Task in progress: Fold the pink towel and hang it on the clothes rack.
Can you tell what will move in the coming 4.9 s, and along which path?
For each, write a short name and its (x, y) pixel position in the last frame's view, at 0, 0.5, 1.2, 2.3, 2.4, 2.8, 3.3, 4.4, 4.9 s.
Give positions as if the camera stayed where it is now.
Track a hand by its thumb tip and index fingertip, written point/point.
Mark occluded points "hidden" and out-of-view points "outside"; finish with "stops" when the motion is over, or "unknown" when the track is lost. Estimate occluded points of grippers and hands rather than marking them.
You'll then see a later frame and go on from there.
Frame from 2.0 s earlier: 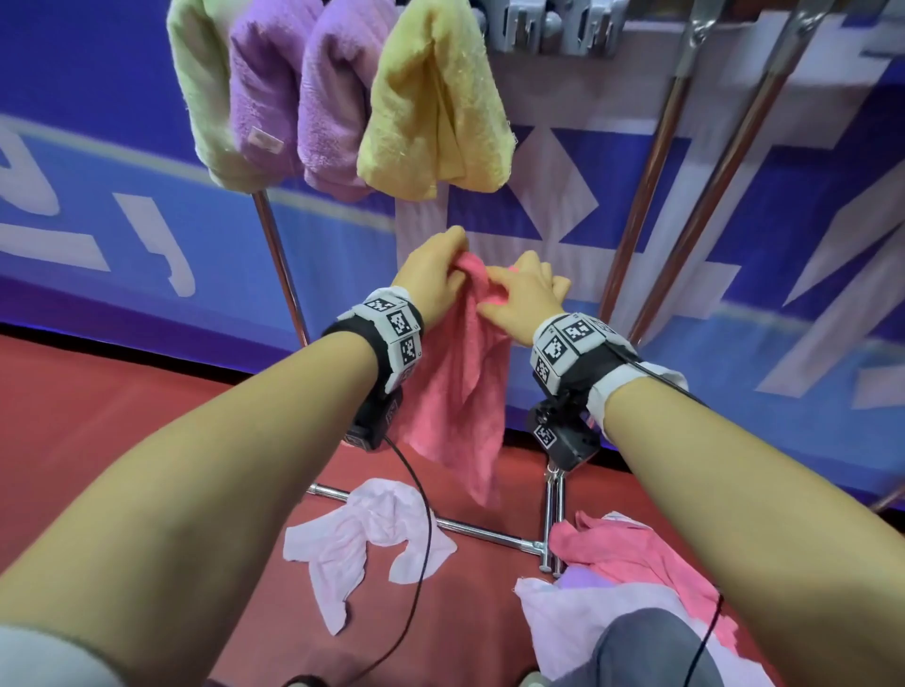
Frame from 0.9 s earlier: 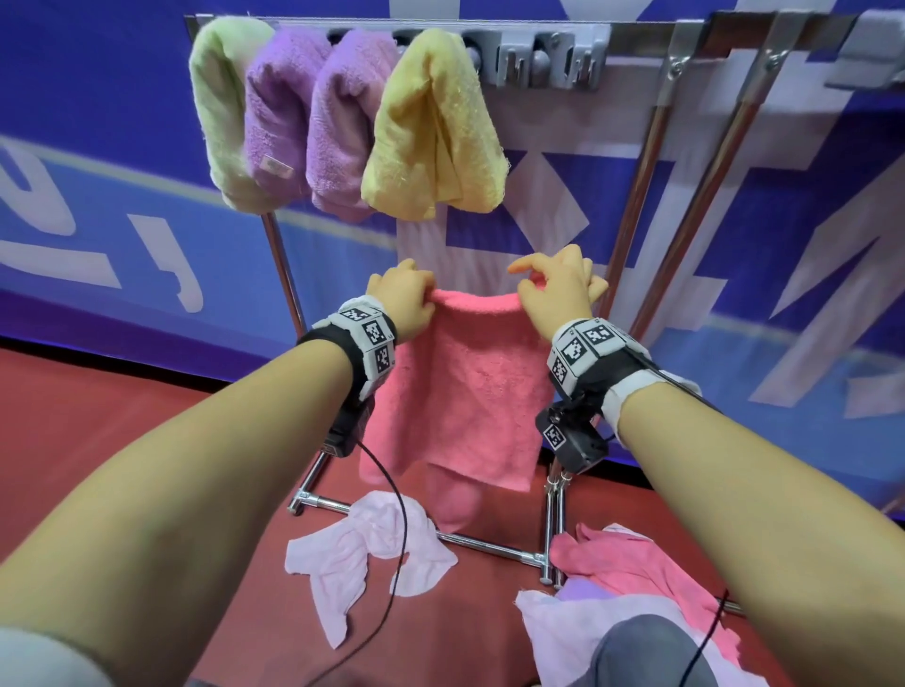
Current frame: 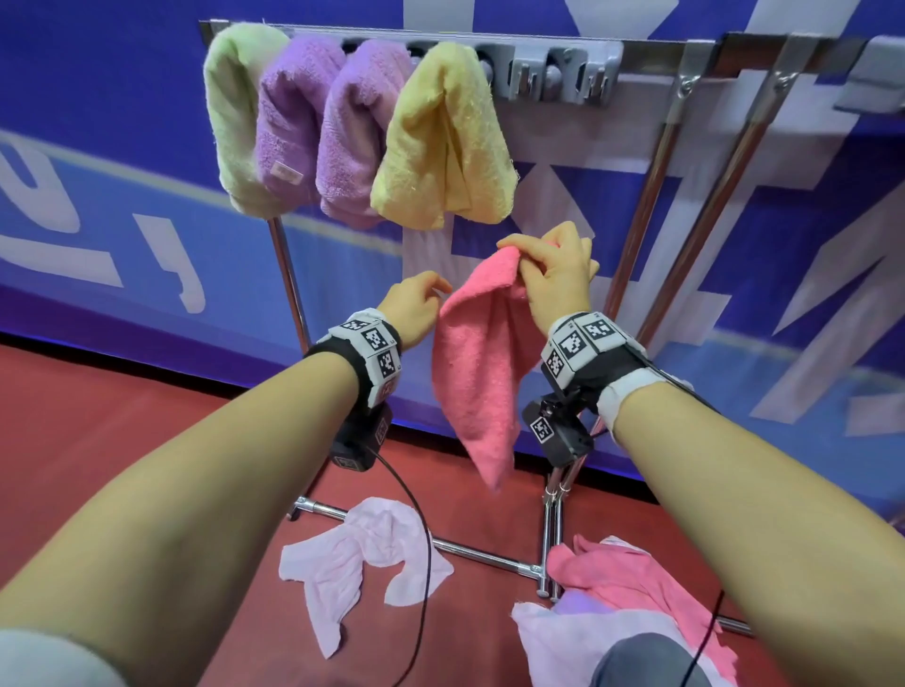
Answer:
pink towel: (484, 357) (469, 380) (467, 376) (467, 401) (470, 402) (463, 376) (466, 400) (472, 371) (462, 386)
left hand: (432, 302)/(450, 299) (448, 290)/(450, 300) (435, 305)/(427, 293) (450, 264)/(422, 303) (457, 265)/(443, 298) (421, 241)/(416, 248) (392, 260)/(399, 231) (347, 255)/(345, 242) (378, 270)/(370, 244)
right hand: (518, 250)/(495, 239) (530, 268)/(499, 255) (484, 259)/(477, 265) (472, 266)/(473, 266) (469, 264)/(470, 265) (515, 282)/(499, 264) (567, 255)/(564, 273) (621, 264)/(602, 237) (602, 276)/(587, 270)

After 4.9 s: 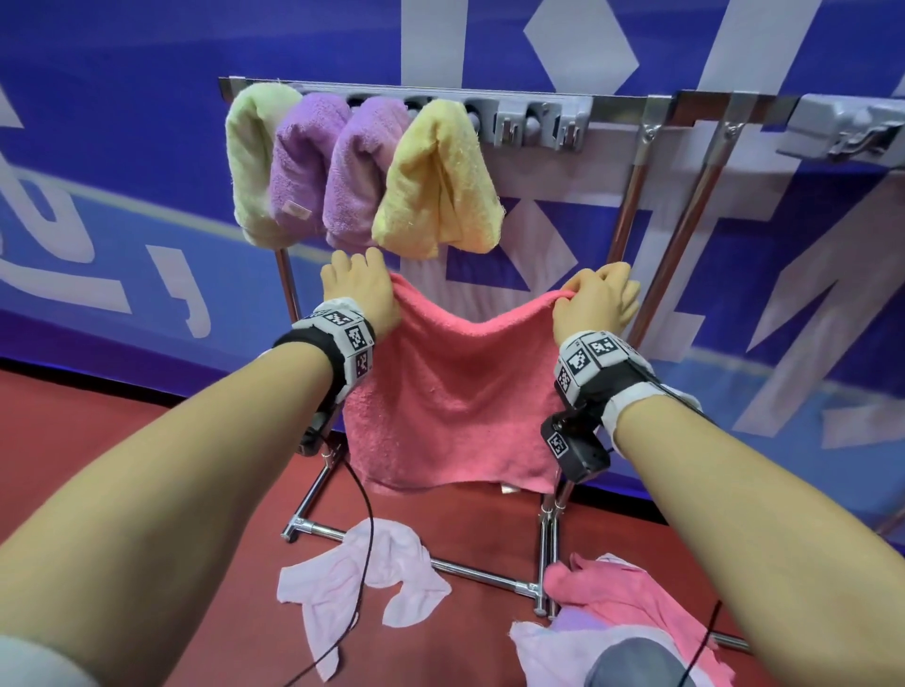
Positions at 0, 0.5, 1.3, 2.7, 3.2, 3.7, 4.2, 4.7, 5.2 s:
pink towel: (455, 399) (460, 377) (460, 379) (471, 389) (476, 367) (484, 390) (453, 389) (459, 396) (457, 404)
left hand: (379, 295)/(372, 272) (367, 291)/(360, 282) (359, 293)/(359, 286) (493, 266)/(451, 244) (497, 307)/(477, 273) (444, 304)/(436, 298) (423, 296)/(428, 283) (407, 297)/(419, 281) (404, 303)/(422, 297)
right hand: (580, 299)/(567, 294) (587, 291)/(573, 285) (579, 301)/(567, 305) (489, 286)/(480, 252) (507, 259)/(526, 262) (521, 292)/(528, 286) (498, 308)/(488, 297) (503, 311)/(517, 305) (518, 319)/(493, 308)

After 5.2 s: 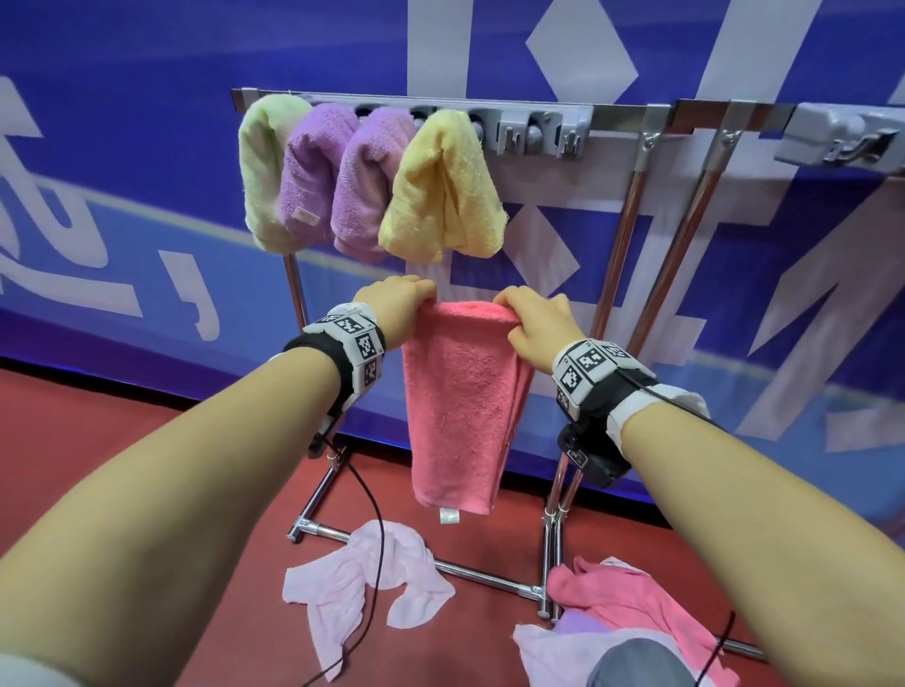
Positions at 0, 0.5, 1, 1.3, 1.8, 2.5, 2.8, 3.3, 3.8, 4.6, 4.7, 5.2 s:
pink towel: (461, 404) (468, 387) (476, 393) (468, 379) (471, 403) (450, 403) (469, 383) (446, 333) (452, 368) (455, 286) (468, 297) (479, 250)
left hand: (410, 306)/(427, 300) (441, 302)/(428, 297) (431, 291)/(443, 292) (412, 290)/(432, 290) (450, 285)/(457, 283) (457, 285)/(472, 295) (475, 303)/(477, 273) (452, 281)/(444, 272) (444, 265)/(444, 256) (442, 241)/(440, 210) (453, 226)/(456, 206) (467, 190)/(473, 179)
right hand: (520, 321)/(496, 311) (526, 303)/(514, 307) (520, 319)/(467, 307) (531, 319)/(467, 295) (491, 309)/(459, 291) (479, 304)/(487, 301) (487, 265)/(491, 272) (538, 277)/(533, 219) (459, 304)/(467, 264) (531, 272)/(520, 219) (504, 277)/(505, 231) (507, 210)/(514, 181)

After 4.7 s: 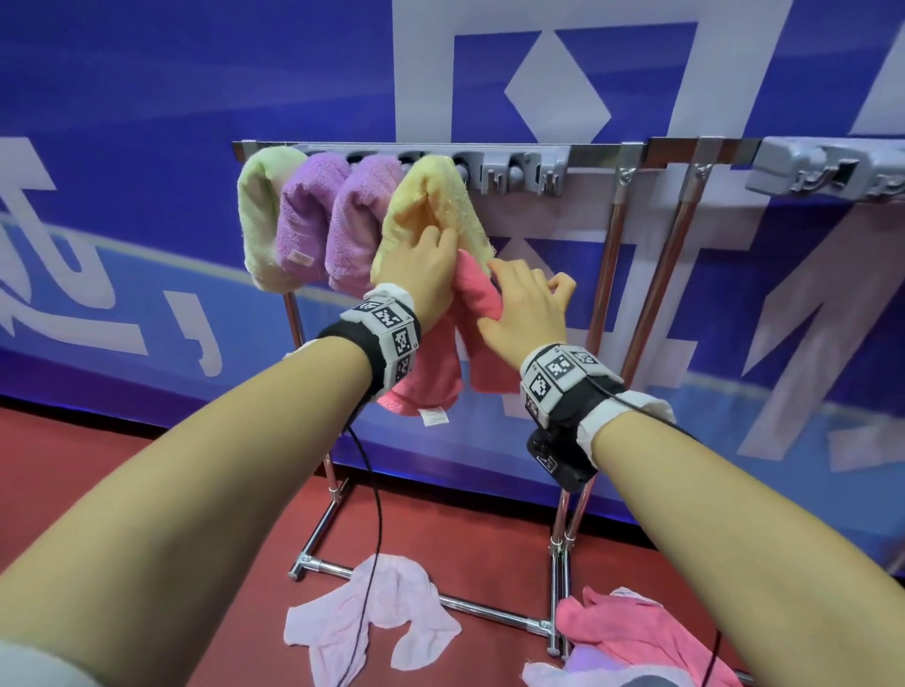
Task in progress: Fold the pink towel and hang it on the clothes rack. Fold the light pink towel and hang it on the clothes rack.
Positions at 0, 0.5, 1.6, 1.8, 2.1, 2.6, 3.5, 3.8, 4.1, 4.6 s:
pink towel: (455, 333) (464, 288) (480, 224) (482, 220) (487, 216) (483, 239) (491, 237) (490, 240) (483, 248) (483, 248)
left hand: (437, 267)/(440, 248) (449, 233)/(455, 222) (459, 197)/(453, 216) (468, 188)/(462, 212) (471, 217)/(465, 231) (478, 195)/(504, 172) (477, 236)/(475, 167) (473, 248)/(467, 202) (444, 307)/(438, 295) (389, 444)/(389, 442)
right hand: (489, 312)/(488, 269) (489, 250)/(495, 222) (529, 194)/(511, 155) (527, 192)/(516, 149) (520, 223)/(508, 195) (513, 223)/(509, 169) (499, 231)/(507, 216) (506, 245)/(518, 228) (485, 313)/(482, 310) (430, 446)/(425, 445)

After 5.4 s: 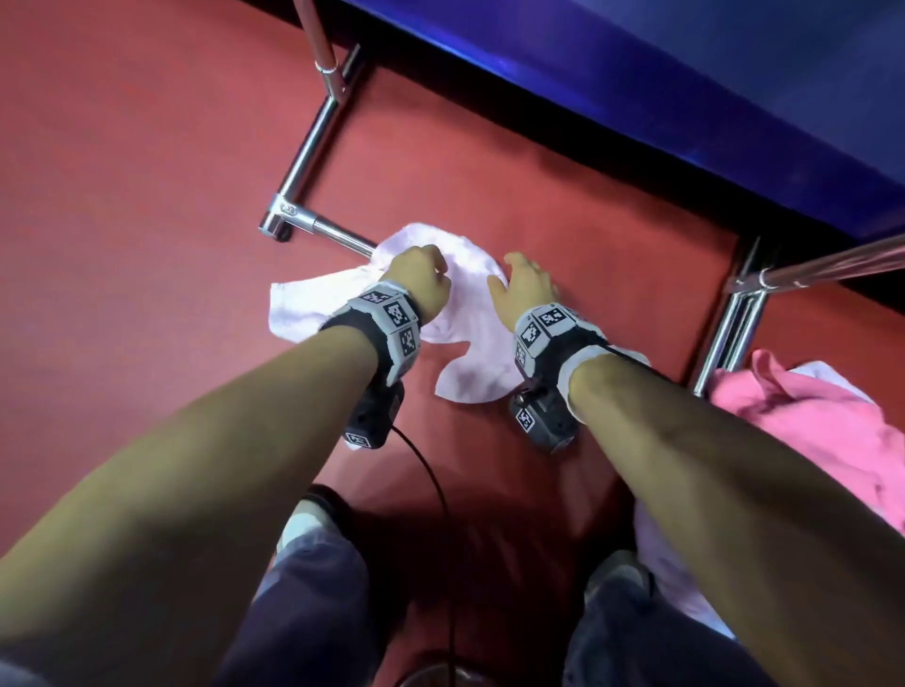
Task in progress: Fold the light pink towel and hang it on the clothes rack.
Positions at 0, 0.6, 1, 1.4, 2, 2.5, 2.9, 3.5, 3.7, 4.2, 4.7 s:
light pink towel: (445, 305) (470, 288) (540, 277) hidden hidden hidden hidden hidden hidden hidden hidden
left hand: (436, 271)/(438, 267) (464, 284)/(463, 255) (504, 178)/(495, 163) unknown
right hand: (496, 275)/(505, 267) (525, 268)/(516, 243) (707, 206)/(653, 142) unknown

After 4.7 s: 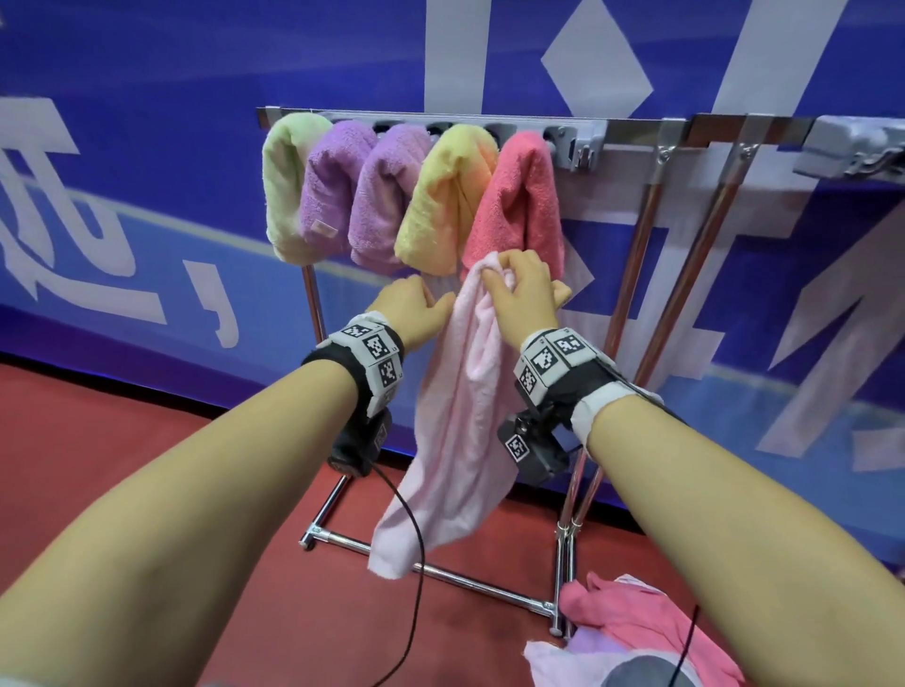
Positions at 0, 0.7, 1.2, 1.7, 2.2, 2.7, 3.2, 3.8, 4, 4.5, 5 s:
light pink towel: (460, 418) (515, 382) (469, 412) (482, 383) (483, 410) (473, 401) (475, 391) (471, 392) (469, 394) (465, 394) (461, 377)
left hand: (456, 300)/(434, 312) (495, 297)/(480, 308) (470, 292)/(466, 279) (438, 268)/(434, 251) (414, 269)/(425, 247) (385, 275)/(393, 261) (399, 277)/(389, 262) (393, 291)/(370, 271) (376, 293)/(372, 278) (360, 282)/(360, 269) (351, 281)/(354, 268)
right hand: (489, 263)/(488, 265) (531, 244)/(528, 248) (501, 293)/(501, 294) (531, 281)/(522, 285) (573, 281)/(558, 265) (583, 265)/(575, 260) (596, 296)/(592, 275) (608, 288)/(583, 282) (609, 294)/(585, 285) (566, 325)/(564, 294) (583, 299)/(571, 291)

